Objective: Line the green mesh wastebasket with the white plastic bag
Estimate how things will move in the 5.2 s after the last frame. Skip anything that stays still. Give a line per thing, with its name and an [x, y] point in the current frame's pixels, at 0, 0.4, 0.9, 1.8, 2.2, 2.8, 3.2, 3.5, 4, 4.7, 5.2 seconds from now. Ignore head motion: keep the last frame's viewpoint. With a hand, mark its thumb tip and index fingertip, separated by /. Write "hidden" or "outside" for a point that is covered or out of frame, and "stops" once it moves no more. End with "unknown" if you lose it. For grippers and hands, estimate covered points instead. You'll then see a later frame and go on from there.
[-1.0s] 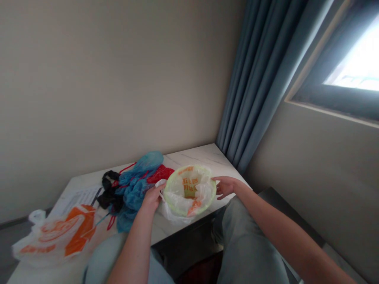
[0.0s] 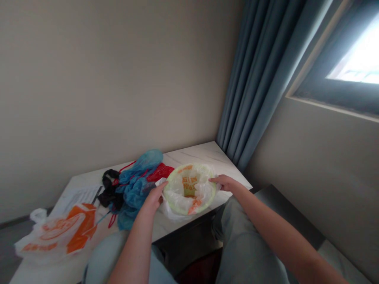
white plastic bag with orange print: [189, 191] [188, 192] [187, 194] [185, 192] [187, 191] [181, 194] [186, 195] [187, 195] [186, 194] [184, 191] [187, 189]
left hand: [170, 183]/[170, 182] [170, 184]/[167, 183] [170, 181]/[168, 182] [159, 177]/[163, 181] [173, 199]/[171, 199] [156, 192]/[153, 195] [163, 186]/[166, 189] [166, 186]/[169, 185] [155, 184]/[162, 185] [152, 183]/[152, 181] [141, 181]/[147, 179]
right hand: [207, 181]/[210, 179] [209, 179]/[208, 172] [197, 183]/[197, 177] [196, 170]/[196, 182] [213, 159]/[211, 170] [199, 176]/[200, 173] [195, 173]/[194, 173] [192, 176]/[190, 175] [196, 174]/[197, 159] [207, 182]/[206, 176] [217, 169]/[222, 174]

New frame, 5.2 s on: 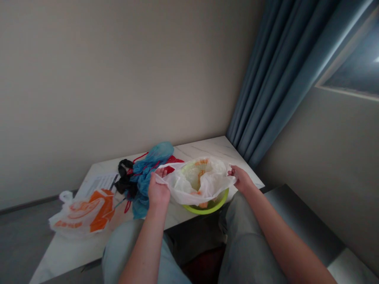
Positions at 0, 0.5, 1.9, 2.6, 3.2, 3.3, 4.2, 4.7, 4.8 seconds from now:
white plastic bag with orange print: [198, 182] [199, 177] [204, 185] [201, 189] stops
left hand: [153, 172]/[160, 170] [151, 173]/[152, 170] [190, 181]/[191, 181] [201, 183]/[203, 179] [199, 181]/[199, 177] [199, 181]/[198, 176] [204, 185]/[207, 183] [194, 179]/[198, 176] [197, 180]/[201, 179]
right hand: [229, 165]/[234, 170] [239, 161]/[241, 158] [218, 162]/[218, 161] [202, 174]/[198, 175] [199, 184]/[195, 185] [198, 183]/[196, 185] [204, 171]/[208, 175] [205, 183]/[202, 186] [205, 181]/[202, 186]

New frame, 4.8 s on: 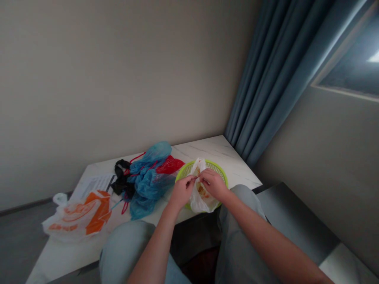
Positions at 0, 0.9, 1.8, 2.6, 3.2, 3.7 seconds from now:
white plastic bag with orange print: [201, 188] [197, 188] [196, 180] [198, 178] [204, 180] [202, 183]
left hand: [195, 180]/[199, 179] [192, 178]/[191, 176] [180, 172]/[180, 171] [181, 171]/[178, 168] [205, 185]/[202, 177] [203, 186]/[204, 179]
right hand: [203, 181]/[201, 185] [197, 184]/[194, 182] [214, 171]/[217, 179] [220, 166]/[219, 167] [209, 173]/[211, 172] [203, 182]/[203, 177]

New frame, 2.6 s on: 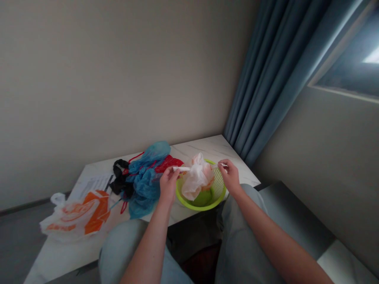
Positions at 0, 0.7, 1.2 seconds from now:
left hand: [180, 170]/[178, 167] [204, 183]/[201, 175] [202, 185]/[204, 178]
right hand: [219, 165]/[218, 165] [208, 172]/[210, 171] [203, 180]/[202, 176]

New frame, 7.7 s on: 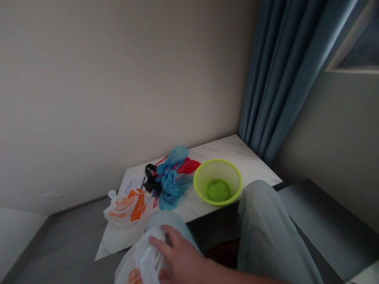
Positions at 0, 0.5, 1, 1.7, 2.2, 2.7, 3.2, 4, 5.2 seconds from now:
white plastic bag with orange print: [141, 262] [154, 256] [195, 207] [230, 187] [218, 171] [216, 188] [217, 181] [214, 181] [217, 179]
right hand: outside/[151, 240] [177, 229]/[177, 226] [212, 191]/[218, 197] [251, 174]/[253, 166] [256, 174]/[247, 158] [232, 174]/[230, 167] [237, 165]/[234, 161] [222, 163]/[218, 160] [227, 158]/[226, 160]

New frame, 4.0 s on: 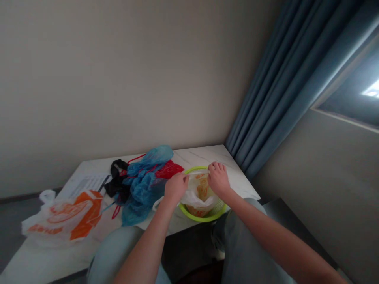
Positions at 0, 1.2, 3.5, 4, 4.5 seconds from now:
left hand: [188, 175]/[186, 181] [189, 179]/[186, 175] [180, 173]/[179, 174] [188, 183]/[187, 184] [189, 221]/[188, 196]
right hand: [212, 174]/[208, 171] [217, 169]/[215, 171] [221, 170]/[217, 168] [227, 186]/[223, 179] [228, 192]/[229, 190]

